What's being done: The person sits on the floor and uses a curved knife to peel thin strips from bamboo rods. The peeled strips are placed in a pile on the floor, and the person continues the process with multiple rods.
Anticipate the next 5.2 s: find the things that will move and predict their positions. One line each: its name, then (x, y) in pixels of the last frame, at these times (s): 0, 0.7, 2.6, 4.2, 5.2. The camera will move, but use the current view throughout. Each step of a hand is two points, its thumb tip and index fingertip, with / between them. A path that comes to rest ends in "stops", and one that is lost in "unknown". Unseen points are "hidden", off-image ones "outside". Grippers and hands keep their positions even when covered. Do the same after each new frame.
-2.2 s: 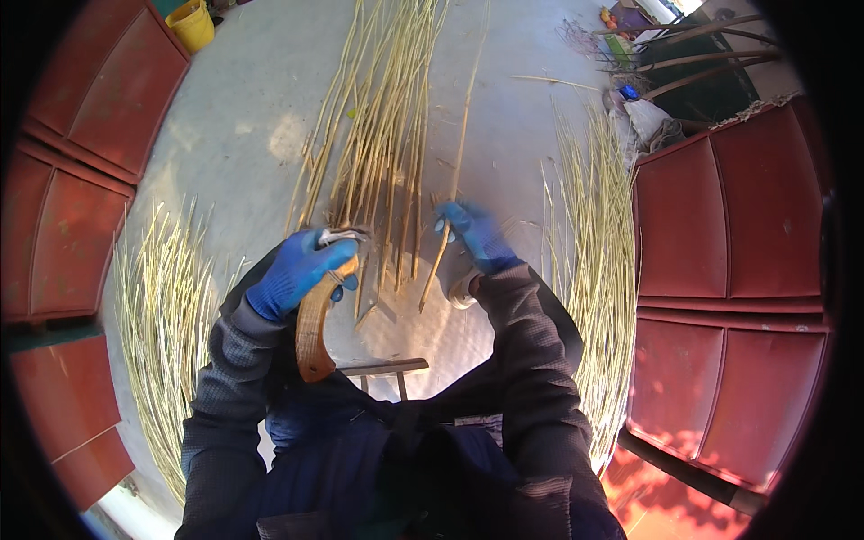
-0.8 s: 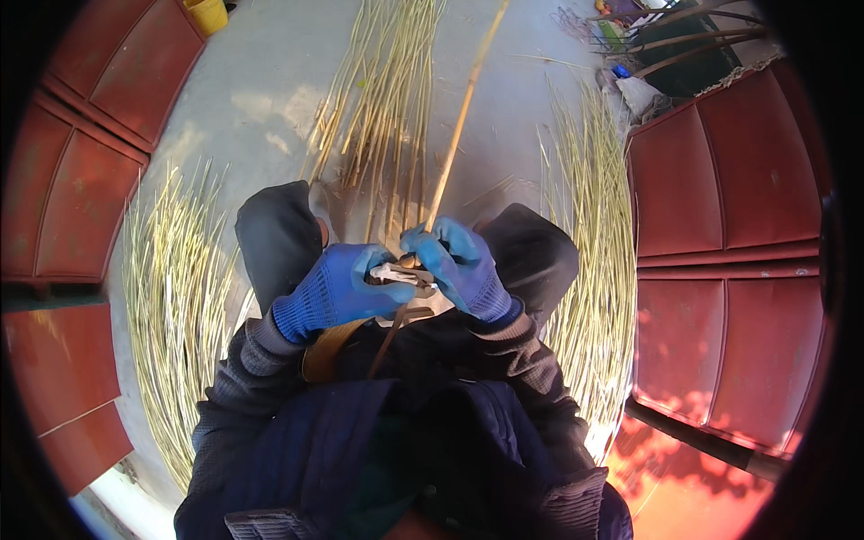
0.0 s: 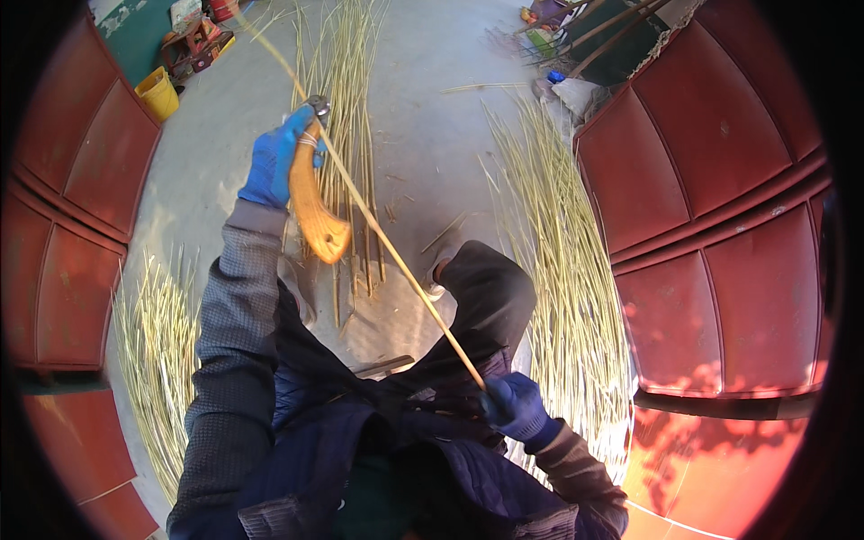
curved knife with wooden handle: (305, 189) (350, 249) (119, 184) (299, 264) (260, 240)
thin bamboo rod: (358, 200) (378, 206) (635, 450) hidden hidden
left hand: (310, 116)/(319, 128) (358, 172)/(367, 173) (109, 157)/(118, 151) (313, 211)/(318, 223) (253, 222)/(272, 242)
right hand: (487, 398)/(487, 386) (422, 299)/(423, 280) (621, 505)/(620, 509) (604, 383)/(613, 382) (372, 263)/(383, 266)

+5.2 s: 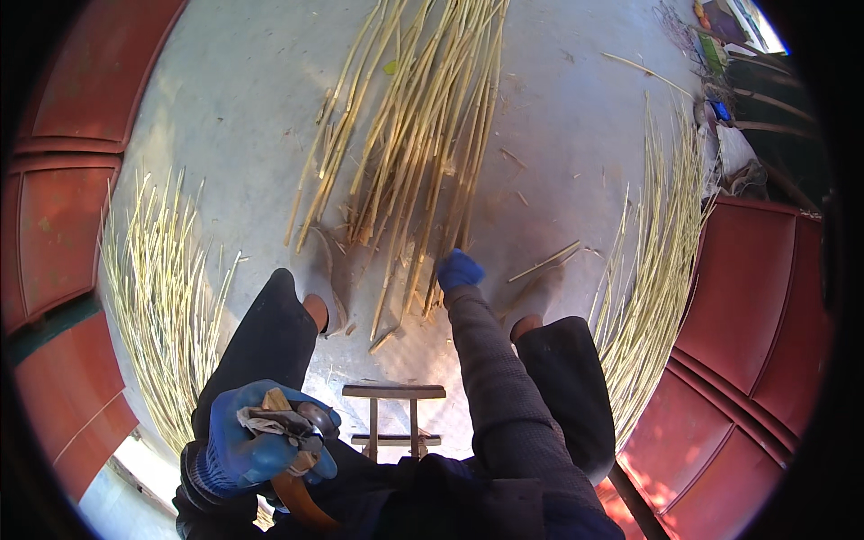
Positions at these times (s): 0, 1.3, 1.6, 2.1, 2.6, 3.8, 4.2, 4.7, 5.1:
curved knife with wooden handle: (289, 472) (324, 440) (333, 433) (334, 475) outside (345, 539) outside (428, 520) (409, 384)
thin bamboo rod: (466, 202) (571, 423) (600, 421) (643, 492) outside outside outside (542, 399) (483, 317)
left hand: (267, 449)/(303, 410) (351, 414)/(380, 367) (365, 407)/(389, 366) (404, 469)/(407, 440) outside/(411, 531) outside/(387, 520) outside/(408, 530) outside/(552, 487) (485, 325)/(498, 279)
right hand: (438, 260)/(450, 264) (512, 515)/(505, 500) (528, 534)/(525, 519) outside/(523, 538) outside outside outside (490, 513)/(498, 515) (512, 532)/(522, 523)

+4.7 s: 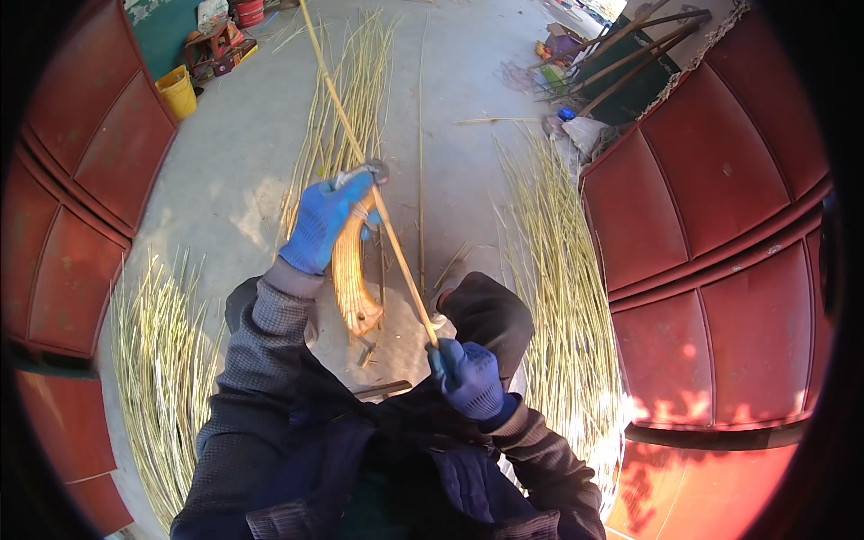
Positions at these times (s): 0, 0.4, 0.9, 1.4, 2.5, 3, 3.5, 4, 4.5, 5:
curved knife with wooden handle: (348, 256) (336, 224) (384, 282) (344, 241) (179, 159) (296, 251) (291, 241) (317, 274) (311, 261) (303, 260)
thin bamboo rod: (367, 175) (381, 239) (412, 236) (403, 281) (474, 275) (518, 295) (522, 296) (557, 290) hidden hidden
thin bamboo rod: (420, 162) (420, 162) (420, 162) (420, 162) (420, 162) (420, 162) (420, 162) (420, 162) (420, 162) (409, 144)
left hand: (361, 184)/(368, 174) (345, 166)/(352, 167) (400, 217)/(402, 222) (362, 190)/(367, 182) (180, 118)/(190, 113) (325, 215)/(331, 214) (328, 216)/(326, 223) (343, 231)/(340, 247) (323, 240)/(326, 250) (316, 241)/(320, 248)
right hand: (437, 361)/(440, 352) (516, 456)/(519, 441) (457, 355)/(462, 347) (505, 452)/(509, 430) (565, 525)/(568, 520) (556, 434)/(554, 439) (543, 420)/(540, 420) (590, 369)/(596, 369) (431, 257)/(439, 258) (409, 265)/(414, 266)

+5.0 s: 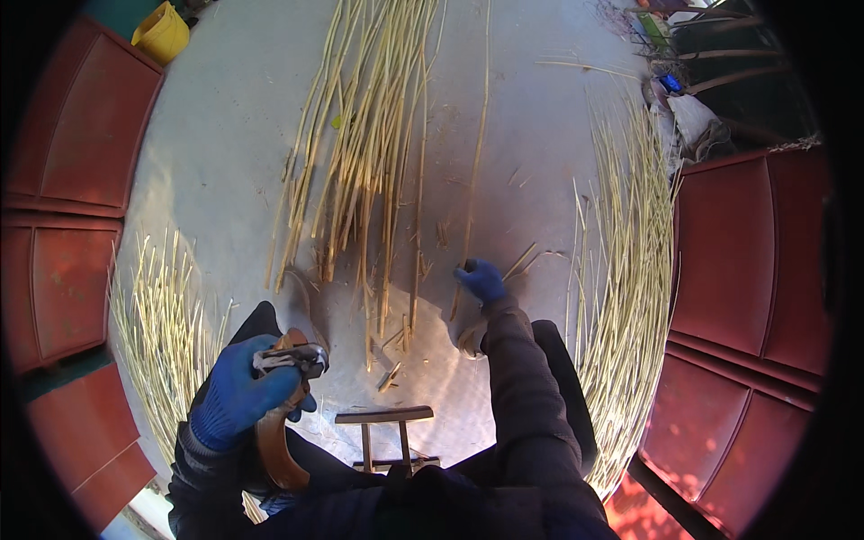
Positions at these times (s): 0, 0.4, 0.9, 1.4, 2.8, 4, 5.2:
curved knife with wooden handle: (273, 416) (306, 465) (326, 517) (340, 525) (410, 515) (272, 332) (392, 427)
thin bamboo rod: (479, 148) (495, 215) (514, 458) outside outside outside outside
left hand: (289, 377)/(302, 367) (358, 435)/(358, 416) (377, 503)/(355, 482) (382, 522)/(359, 507) (476, 504)/(478, 472) (261, 264)/(292, 236) (420, 371)/(433, 344)
right hand: (452, 272)/(459, 269) (453, 307)/(439, 295) (408, 470)/(417, 454) (396, 498)/(421, 495) (455, 501)/(466, 489) (511, 538)/(518, 532) (480, 521)/(494, 501)

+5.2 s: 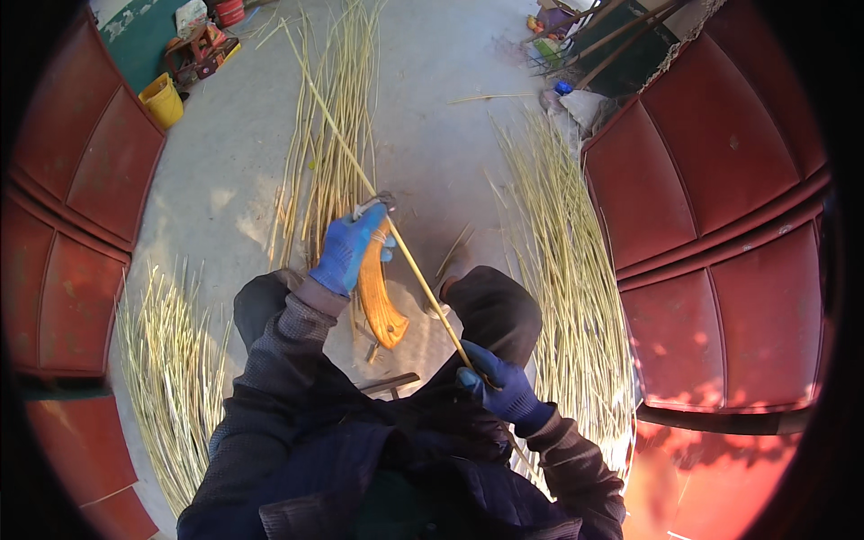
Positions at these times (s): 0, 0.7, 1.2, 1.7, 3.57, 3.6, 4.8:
curved knife with wooden handle: (370, 277) (178, 171) (296, 251) (277, 240) (282, 273) (282, 275) (314, 411)
thin bamboo rod: (405, 250) (404, 274) (510, 254) (507, 265) hidden hidden hidden
thin bamboo rod: hidden hidden hidden hidden (395, 170) (396, 168) (384, 211)
left hand: (378, 206)/(386, 211) (175, 127)/(187, 125) (323, 206)/(331, 206) (304, 215)/(305, 212) (304, 228)/(304, 234) (307, 227)/(307, 233) (362, 381)/(346, 367)
right hand: (466, 379)/(469, 351) (548, 493)/(549, 490) (567, 397)/(568, 401) (542, 376)/(541, 379) (394, 214)/(393, 224) (396, 211)/(393, 221) (366, 297)/(358, 289)

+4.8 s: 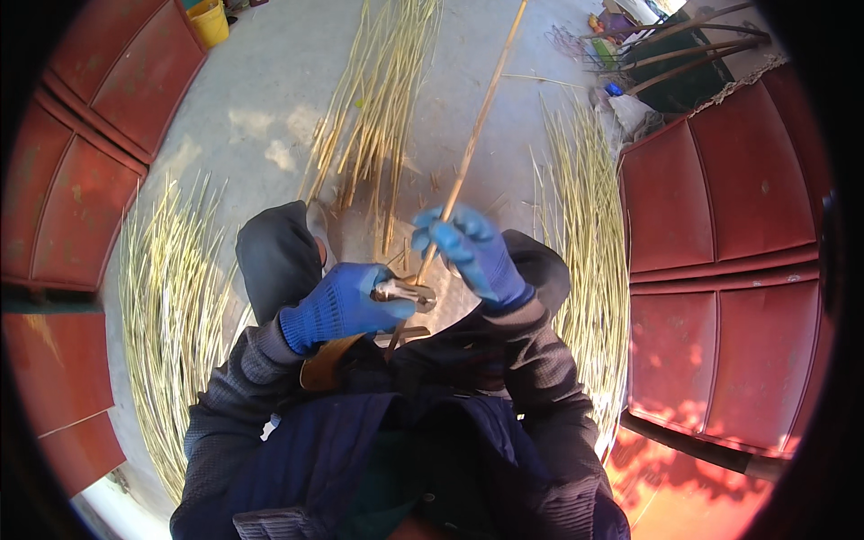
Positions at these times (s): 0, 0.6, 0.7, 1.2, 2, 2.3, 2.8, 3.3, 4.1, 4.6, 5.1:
curved knife with wooden handle: (344, 340) (385, 254) (409, 246) (385, 135) (368, 144) (434, 212) (363, 155) (420, 212) (236, 93) (369, 197) (323, 174)
thin bamboo rod: (473, 142) (470, 109) (476, 108) (435, 172) (429, 195) (477, 198) (421, 212) (460, 206) (534, 221) (561, 278) (567, 249)
left hand: (405, 314)/(387, 297) (447, 204)/(431, 205) (467, 182)/(456, 186) (408, 73)/(412, 80) (398, 86)/(400, 87) (466, 151)/(464, 160) (390, 102)/(392, 110) (447, 149)/(446, 158) (246, 45)/(255, 48) (412, 157)/(411, 168) (347, 140)/(347, 149)
right hand: (436, 222)/(425, 214) (447, 232)/(441, 216) (447, 240)/(449, 226) (544, 425)/(548, 412) (525, 418)/(526, 405) (506, 316)/(500, 299) (502, 399)/(499, 385) (496, 364)/(498, 351) (552, 483)/(554, 480) (577, 398)/(576, 404) (561, 360)/(559, 362)

